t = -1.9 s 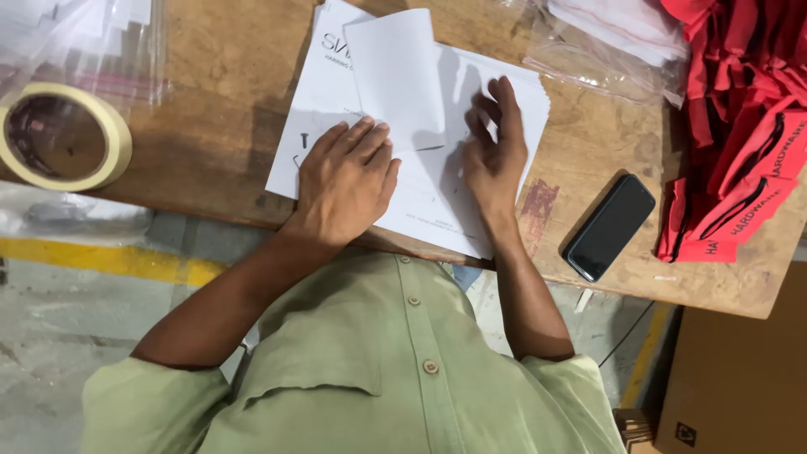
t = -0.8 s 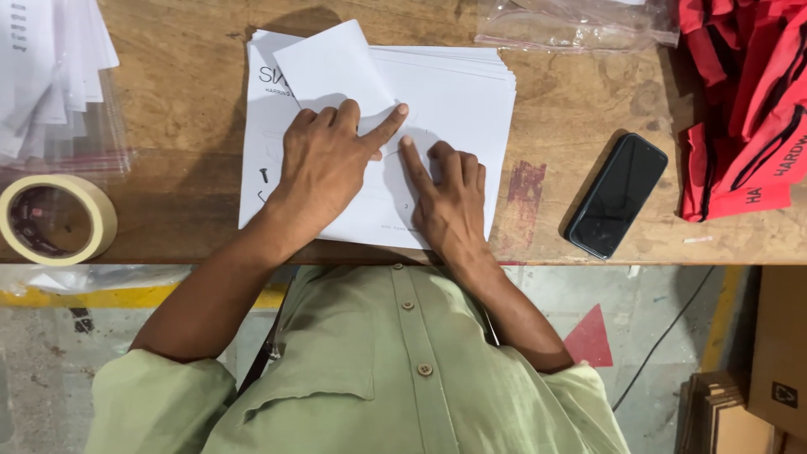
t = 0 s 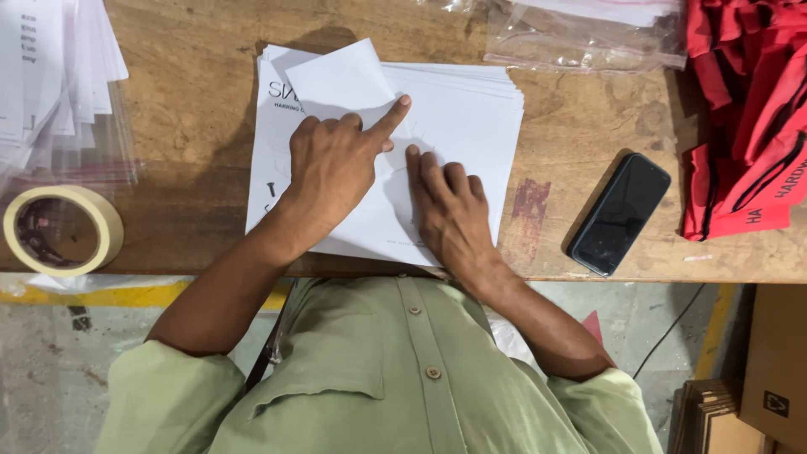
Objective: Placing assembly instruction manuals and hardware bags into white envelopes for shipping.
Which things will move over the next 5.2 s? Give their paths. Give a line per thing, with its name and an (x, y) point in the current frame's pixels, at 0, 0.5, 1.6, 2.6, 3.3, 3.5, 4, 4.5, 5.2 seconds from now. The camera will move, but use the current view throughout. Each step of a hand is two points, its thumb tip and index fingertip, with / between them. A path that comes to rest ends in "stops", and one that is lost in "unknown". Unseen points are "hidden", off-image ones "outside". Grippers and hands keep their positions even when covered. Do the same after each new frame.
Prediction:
folded white paper manual: (349, 101) (364, 121) (356, 99) (167, 18) (500, 115) (472, 149) (450, 119) stops
red HARDWARE zip pouch: hidden hidden hidden (355, 101) (290, 166) (301, 149) (373, 147) (345, 157) (379, 161)
left hand: (377, 143)/(403, 101) (375, 70)/(382, 44) (354, 93)/(377, 81) (154, 73)/(176, 60) (398, 157)/(377, 111) (393, 167)/(388, 149) (398, 181)/(417, 158) (428, 190)/(429, 160) (451, 189)/(462, 179)
right hand: (432, 200)/(418, 148) (422, 197)/(417, 145) (370, 122)/(385, 130) (436, 116)/(428, 101) (494, 149)/(497, 140) (464, 174)/(569, 124) (447, 168)/(415, 169) (429, 166)/(425, 148) (445, 183)/(448, 138)

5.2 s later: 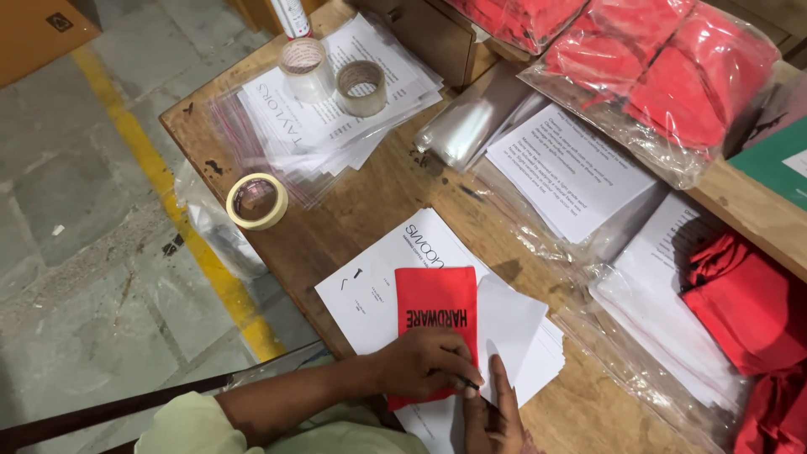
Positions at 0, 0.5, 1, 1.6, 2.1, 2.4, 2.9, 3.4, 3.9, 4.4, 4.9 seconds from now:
folded white paper manual: (507, 330) (507, 330) (507, 330) (562, 376) (449, 414) (447, 409) (438, 401) (421, 386) (425, 388) (437, 385) (446, 385)
red HARDWARE zip pouch: (436, 325) (435, 325) (440, 331) (436, 302) (430, 300) (430, 292) (429, 287) (440, 286) (449, 290) (447, 295) (433, 284)
left hand: (463, 383)/(475, 382) (461, 383)/(465, 382) (447, 389)/(438, 386) (434, 362)/(435, 348) (432, 346)/(433, 341) (433, 347)/(431, 342) (448, 346)/(443, 339) (457, 335)/(462, 330) (437, 350)/(451, 345) (414, 348)/(427, 331) (447, 351)/(465, 335)
right hand: (467, 389)/(495, 361) (483, 390)/(482, 379) (498, 384)/(488, 391) (514, 397)/(530, 394) outside/(468, 442) outside/(463, 426) (450, 422)/(478, 410) (434, 415)/(457, 387) (441, 404)/(462, 381) (465, 406)/(470, 395) (460, 396)/(497, 390)

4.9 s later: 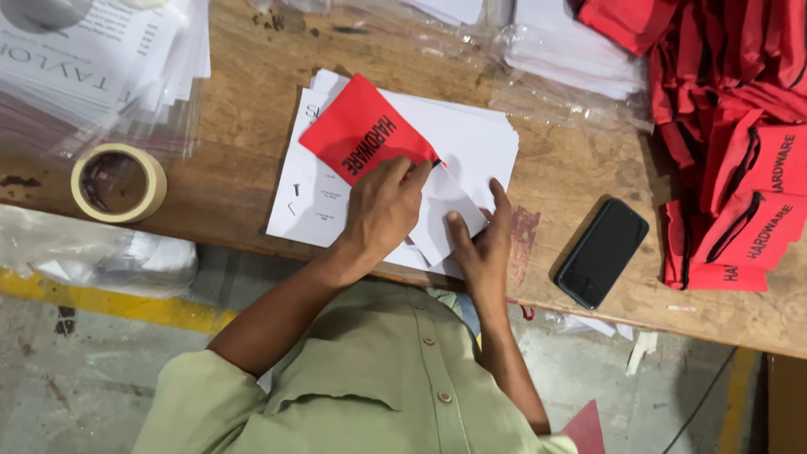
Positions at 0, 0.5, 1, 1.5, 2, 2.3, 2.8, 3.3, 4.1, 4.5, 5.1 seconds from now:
folded white paper manual: (441, 212) (432, 197) (470, 184) hidden hidden hidden hidden hidden hidden hidden hidden
red HARDWARE zip pouch: (366, 141) (381, 121) (400, 160) (421, 167) (415, 176) (416, 173) (465, 145) outside (791, 150) stops
Swoon coffee table assembly sheet: (334, 192) (334, 192) (334, 192) (334, 192) (334, 192) (334, 192) (334, 192) (334, 192) (389, 153) (390, 170) (349, 154)
left hand: (420, 189)/(425, 163) (413, 171)/(417, 165) (440, 203)/(456, 182) (453, 215)/(469, 195) (443, 211)/(454, 171) (436, 222)/(452, 183) (440, 216)/(437, 146) (442, 215)/(438, 159) (447, 245)/(451, 223) (432, 209)/(416, 201) (413, 209)/(423, 194)
right hand: (454, 214)/(476, 188) (462, 213)/(467, 200) (482, 195)/(490, 184) (468, 198)/(482, 191) (472, 192)/(493, 156) (492, 174)/(492, 155) (497, 172)/(497, 159) (762, 153)/outside (511, 206)/(516, 188) (535, 229)/(559, 204) (452, 12)/outside

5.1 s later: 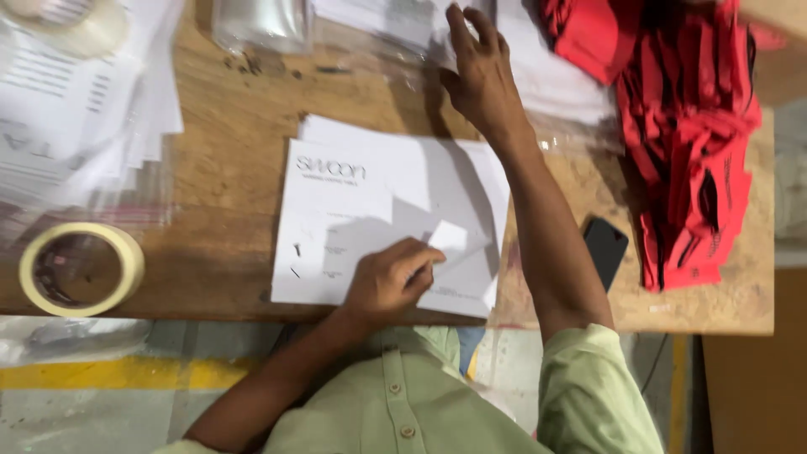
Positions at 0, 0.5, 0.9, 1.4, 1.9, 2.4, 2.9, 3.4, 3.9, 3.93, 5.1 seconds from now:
Swoon coffee table assembly sheet: (372, 227) (373, 227) (386, 229) (249, 143) (422, 201) (453, 214) (441, 215) (452, 222) (424, 231) stops
Swoon care text sheet: (385, 19) outside (499, 72) (507, 211) (365, 271) (373, 185) (390, 292) (346, 250) hidden hidden hidden
left hand: (428, 267)/(437, 253) (424, 265)/(434, 255) (428, 259)/(437, 241) (318, 237)/(305, 213) (461, 328)/(470, 320) (437, 249)/(446, 212) (353, 174)/(326, 135) (343, 166)/(345, 151) (343, 167)/(350, 145) (344, 167)/(350, 145) (346, 167)/(358, 145)
right hand: (441, 73)/(453, 7) (468, 28)/(451, 27) (601, 156)/(605, 143) (573, 266)/(570, 248) (542, 232)/(529, 221) (546, 226)/(551, 213) (547, 223)/(557, 207) (556, 212)/(549, 215) (526, 204)/(522, 202) (526, 205)/(521, 201) (521, 205)/(513, 205)

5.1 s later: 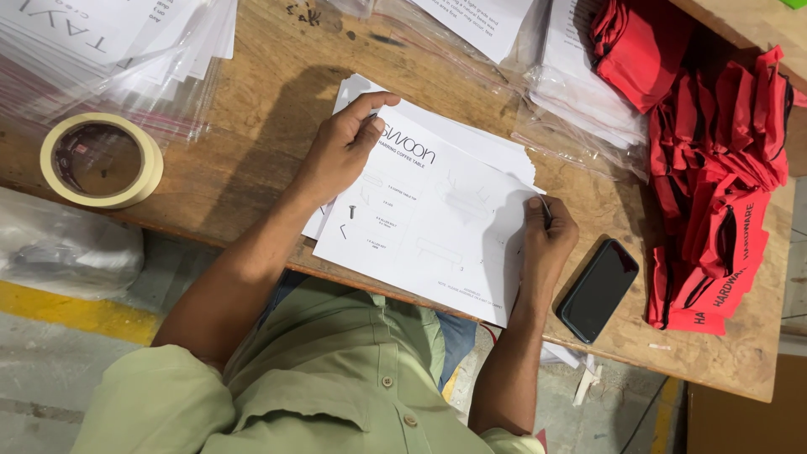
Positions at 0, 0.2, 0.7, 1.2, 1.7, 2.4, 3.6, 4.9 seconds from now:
Swoon coffee table assembly sheet: (429, 214) (427, 214) (431, 212) (448, 206) (456, 178) (450, 167) (399, 186) (404, 181)
left hand: (383, 121)/(399, 104) (384, 121)/(398, 103) (383, 123)/(400, 103) (386, 118)/(404, 102) (370, 110)/(383, 92) (360, 109)/(368, 87) (348, 118)/(347, 92) (358, 120)/(358, 97)
right hand: (536, 198)/(528, 199) (533, 198)/(527, 200) (531, 195)/(571, 177) (500, 191)/(521, 165) (549, 217)/(579, 194) (543, 227)/(555, 210) (387, 276)/(373, 239) (386, 273)/(375, 241)

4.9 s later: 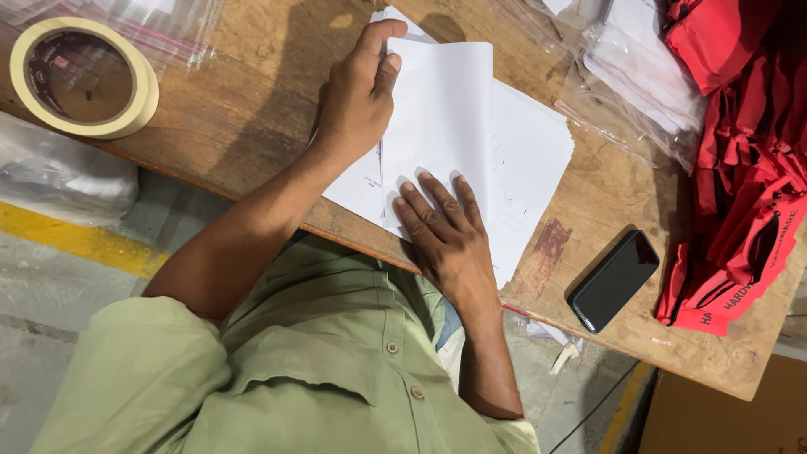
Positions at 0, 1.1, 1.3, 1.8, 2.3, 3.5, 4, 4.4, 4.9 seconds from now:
Swoon coffee table assembly sheet: (436, 139) (446, 153) (444, 157) (450, 157) (444, 183) (472, 139) (463, 136) stops
left hand: (396, 61)/(400, 33) (408, 84)/(424, 31) (407, 82)/(421, 33) (404, 81)/(418, 35) (452, 84)/(458, 25) (427, 219)/(429, 211) (421, 211)/(433, 195) (423, 212)/(431, 194) (425, 221)/(450, 185)
right hand: (402, 236)/(395, 201) (458, 125)/(495, 83) (465, 134)/(497, 98) (447, 262)/(485, 226) (493, 212)/(471, 190) (519, 185)/(520, 201) (492, 202)/(487, 168) (486, 203)/(473, 172) (482, 205)/(476, 172)

